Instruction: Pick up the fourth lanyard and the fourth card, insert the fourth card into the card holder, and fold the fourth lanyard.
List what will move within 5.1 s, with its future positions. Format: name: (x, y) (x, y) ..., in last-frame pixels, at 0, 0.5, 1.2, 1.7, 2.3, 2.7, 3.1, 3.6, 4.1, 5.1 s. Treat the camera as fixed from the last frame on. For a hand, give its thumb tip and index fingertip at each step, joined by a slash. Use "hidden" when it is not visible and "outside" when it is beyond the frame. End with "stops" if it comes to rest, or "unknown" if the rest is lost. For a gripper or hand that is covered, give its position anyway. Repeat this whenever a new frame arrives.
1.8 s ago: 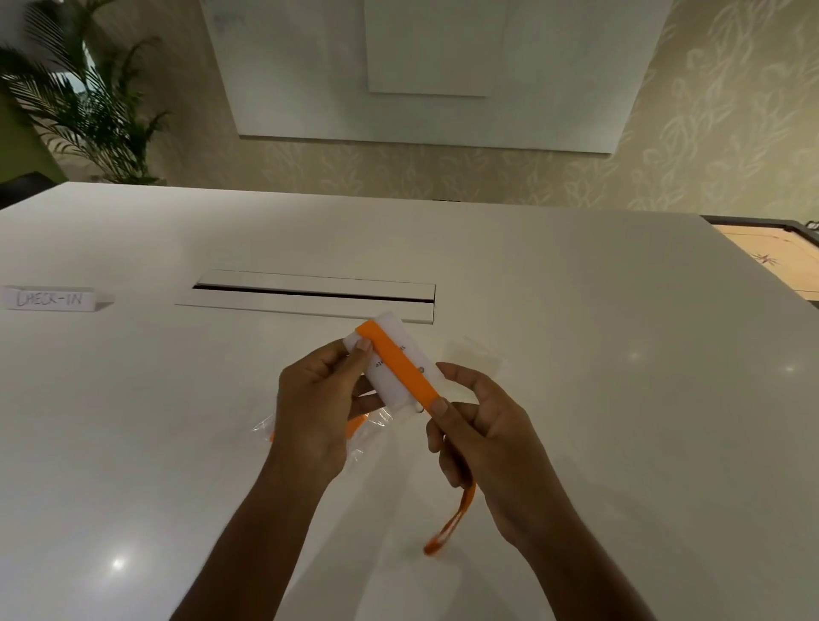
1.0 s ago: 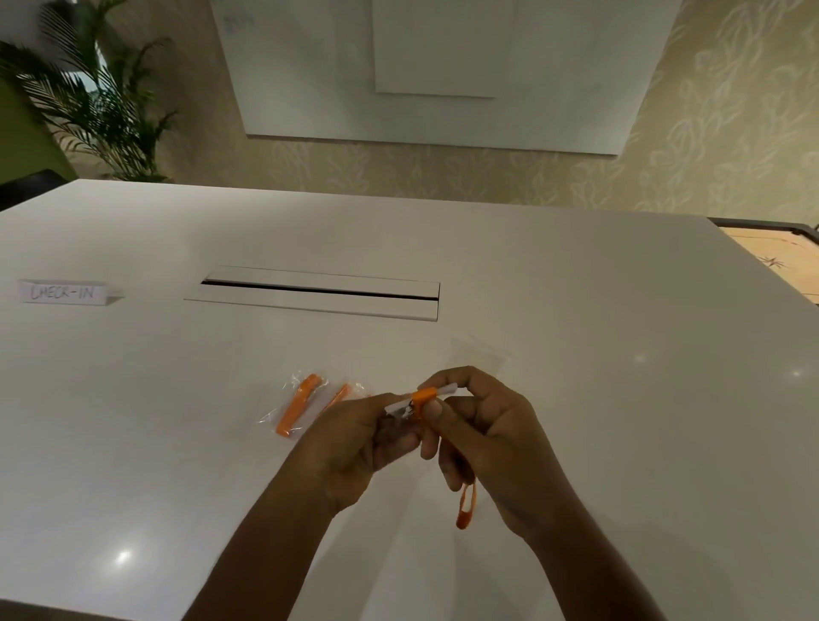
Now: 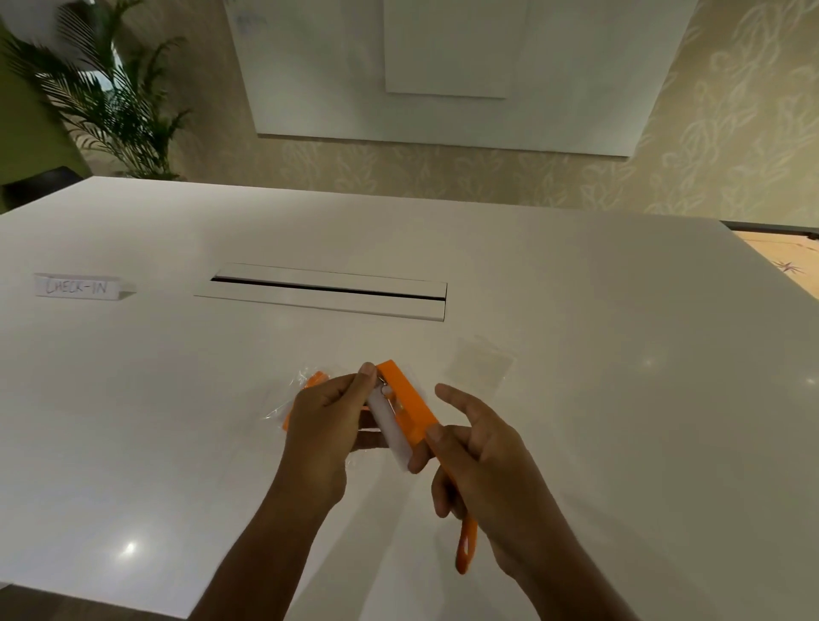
card holder with orange lanyard: (402, 411) (396, 398) (419, 411) (428, 435) (403, 400) (404, 398) (417, 396) (481, 394) (559, 395) (613, 375)
transparent plastic bag: (481, 366) (481, 366) (481, 366) (481, 366) (481, 366) (481, 366) (481, 366) (481, 366) (490, 359) (512, 368)
left hand: (366, 369)/(380, 378) (352, 362)/(361, 369) (418, 407)/(443, 421) (410, 401)/(431, 408) (371, 381)/(378, 374) (373, 382)/(380, 375) (388, 378)/(388, 369) (448, 368)/(451, 368) (500, 363)/(465, 349) (499, 361)/(493, 349)
right hand: (431, 423)/(434, 384) (421, 440)/(426, 392) (422, 396)/(424, 396) (432, 400)/(431, 394) (434, 424)/(445, 401) (436, 419)/(439, 409) (451, 404)/(450, 398) (484, 395)/(488, 394) (561, 395)/(562, 396) (617, 377)/(618, 376)

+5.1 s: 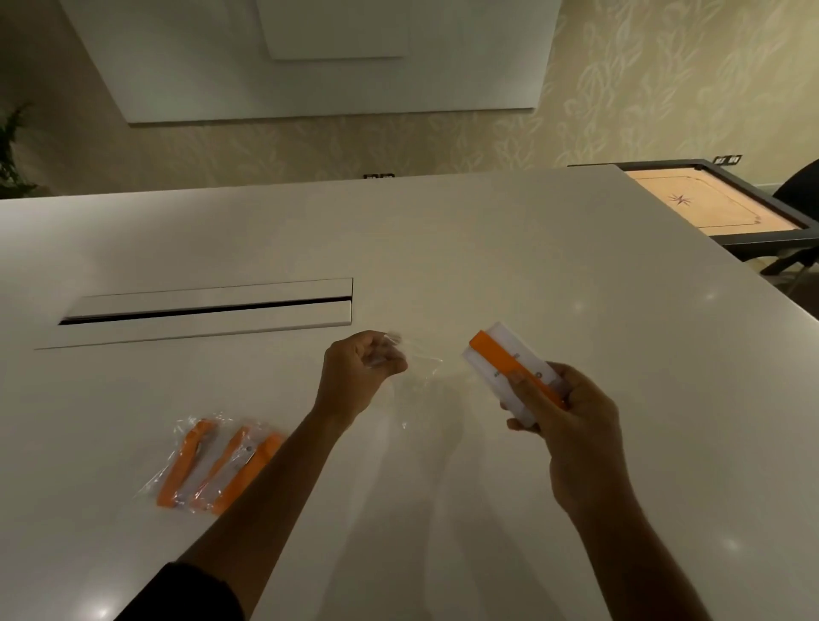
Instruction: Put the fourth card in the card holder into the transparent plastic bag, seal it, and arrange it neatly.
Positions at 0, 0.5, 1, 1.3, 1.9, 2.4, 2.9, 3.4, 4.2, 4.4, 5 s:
card holder with orange lanyard: (514, 373) (443, 350) (405, 364) (394, 373) (350, 380) (324, 409) (312, 436) (305, 447) (305, 453) (298, 470) (292, 481)
transparent plastic bag: (415, 378) (374, 379) (359, 392) (351, 406) (336, 407) (317, 423) (310, 438) (301, 450) (306, 456) (300, 471) (293, 482)
left hand: (404, 368)/(395, 356) (364, 369)/(361, 340) (348, 380)/(347, 354) (350, 389)/(346, 366) (345, 405)/(337, 368) (331, 410)/(316, 362) (321, 421)/(307, 367) (310, 425)/(291, 373) (188, 416)/(168, 395) (185, 446)/(147, 431) (203, 447)/(187, 441)
right hand: (518, 376)/(521, 372) (448, 355)/(464, 331) (413, 370)/(423, 341) (400, 379)/(409, 356) (380, 370)/(361, 358) (338, 392)/(342, 370) (327, 407)/(332, 386) (310, 401)/(317, 362) (286, 456)/(330, 417) (281, 471)/(320, 445) (267, 473)/(327, 439)

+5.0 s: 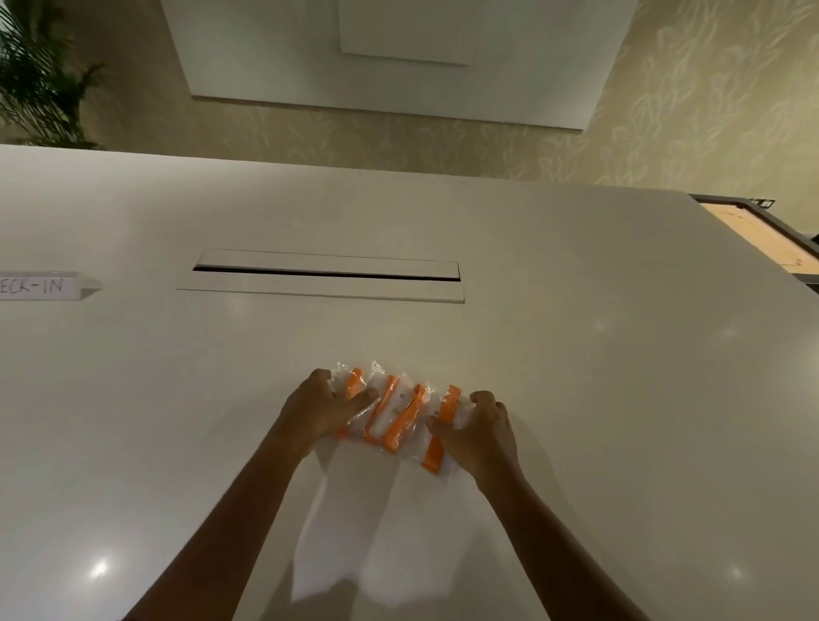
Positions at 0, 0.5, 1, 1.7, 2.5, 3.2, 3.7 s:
card holder with orange lanyard: (444, 429) (419, 426) (408, 405) (239, 389) (43, 396) outside outside
transparent plastic bag: (444, 430) (420, 427) (411, 406) (242, 388) (46, 398) outside outside
bagged badge with orange lanyard: (351, 399) (362, 398) (340, 397) (114, 391) outside outside outside
bagged badge with orange lanyard: (380, 407) (382, 404) (371, 395) (133, 383) outside outside outside
bagged badge with orange lanyard: (407, 417) (401, 416) (381, 404) (245, 383) (70, 393) (15, 374) (40, 377)
left hand: (381, 386)/(345, 384) (392, 401)/(375, 390) (376, 399)/(367, 384) (152, 389)/(170, 376) outside outside outside
right hand: (428, 417)/(470, 397) (402, 415)/(447, 390) (396, 399)/(396, 387) (218, 372)/(233, 364) (16, 384)/(30, 380) outside outside/(36, 343)

